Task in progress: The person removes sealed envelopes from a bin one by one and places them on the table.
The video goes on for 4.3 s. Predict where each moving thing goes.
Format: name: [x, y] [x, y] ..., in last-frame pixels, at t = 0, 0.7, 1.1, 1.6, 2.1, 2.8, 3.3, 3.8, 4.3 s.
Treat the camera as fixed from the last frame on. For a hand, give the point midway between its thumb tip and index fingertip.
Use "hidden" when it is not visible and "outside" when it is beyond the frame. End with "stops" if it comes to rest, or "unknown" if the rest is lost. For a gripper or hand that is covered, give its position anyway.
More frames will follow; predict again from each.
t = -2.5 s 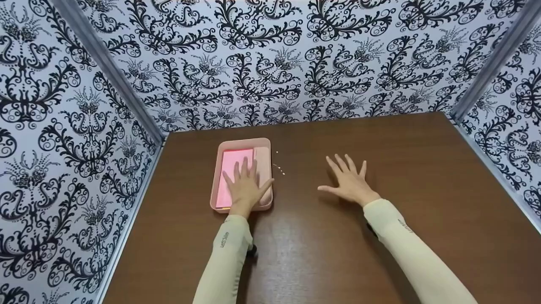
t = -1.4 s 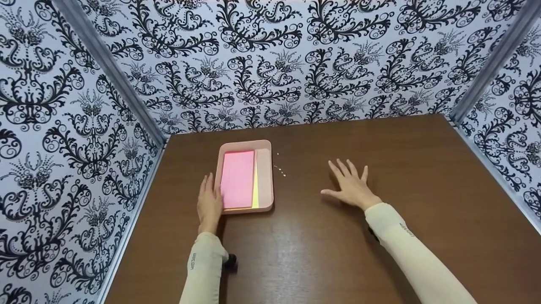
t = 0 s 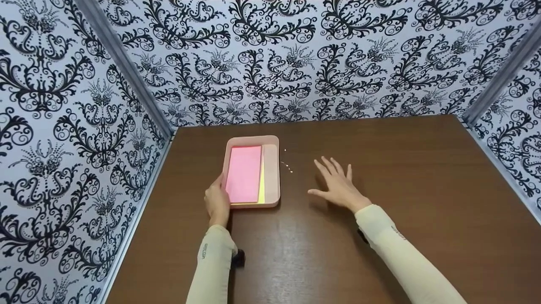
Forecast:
right hand: [314, 178] [295, 178] [280, 176] [268, 175] [260, 176] [257, 179] stops

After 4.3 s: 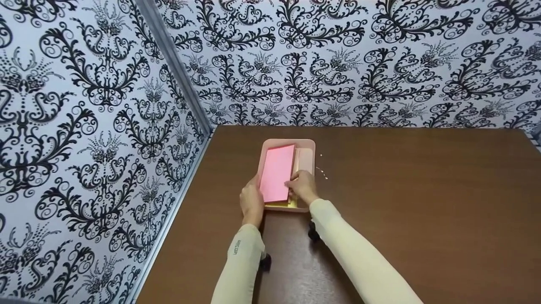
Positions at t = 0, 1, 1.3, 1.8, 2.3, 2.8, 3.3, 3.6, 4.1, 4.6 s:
pink envelope: [277, 173] [276, 174] [277, 173] [277, 173] [282, 167] [291, 159] [300, 153] [305, 151] [315, 147] [325, 146]
right hand: [289, 185] [290, 187] [292, 186] [292, 184] [299, 181] [306, 175] [313, 172] [317, 170] [327, 167] [335, 167]

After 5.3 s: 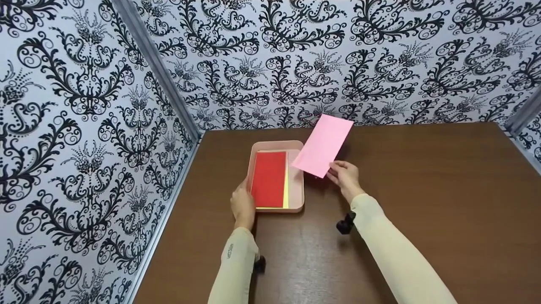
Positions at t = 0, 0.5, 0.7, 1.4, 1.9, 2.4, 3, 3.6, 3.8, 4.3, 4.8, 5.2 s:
pink envelope: [323, 146] [331, 146] [334, 146] [342, 148] [345, 150] [348, 154] [345, 155] [347, 153] [348, 153] [344, 152] stops
right hand: [332, 166] [338, 166] [342, 166] [348, 167] [350, 167] [351, 169] [345, 169] [343, 168] [342, 166] [336, 160] stops

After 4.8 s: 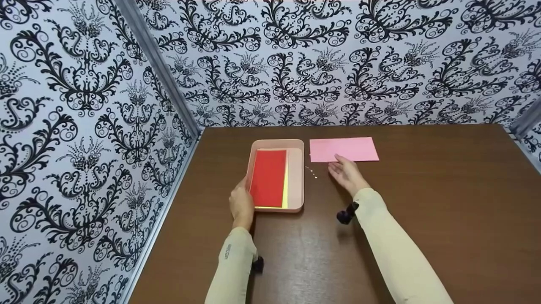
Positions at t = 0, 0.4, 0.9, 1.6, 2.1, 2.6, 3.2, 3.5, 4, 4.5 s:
right hand: [338, 158] [338, 158] [335, 161] [326, 159] [316, 158] [309, 160] [302, 163] [299, 164] [294, 169] [289, 174]

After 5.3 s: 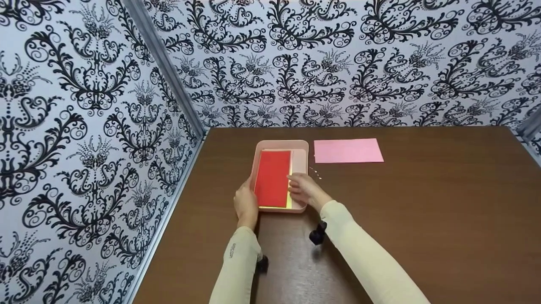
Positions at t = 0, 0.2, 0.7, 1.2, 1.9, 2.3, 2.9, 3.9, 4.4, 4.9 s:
red envelope: [273, 178] [273, 178] [271, 174] [271, 174] [270, 175] [271, 175] [273, 176] [280, 172] [288, 164] [295, 159]
right hand: [290, 178] [291, 178] [286, 180] [281, 186] [282, 189] [284, 189] [287, 187] [296, 183] [303, 178] [310, 175]

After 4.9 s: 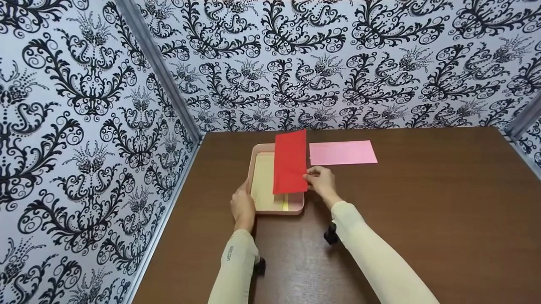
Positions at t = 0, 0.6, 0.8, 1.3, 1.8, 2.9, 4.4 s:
red envelope: [291, 162] [304, 159] [310, 158] [325, 157] [339, 157] [371, 160] [418, 156]
right hand: [306, 177] [319, 175] [324, 174] [337, 174] [350, 174] [380, 175] [413, 168]

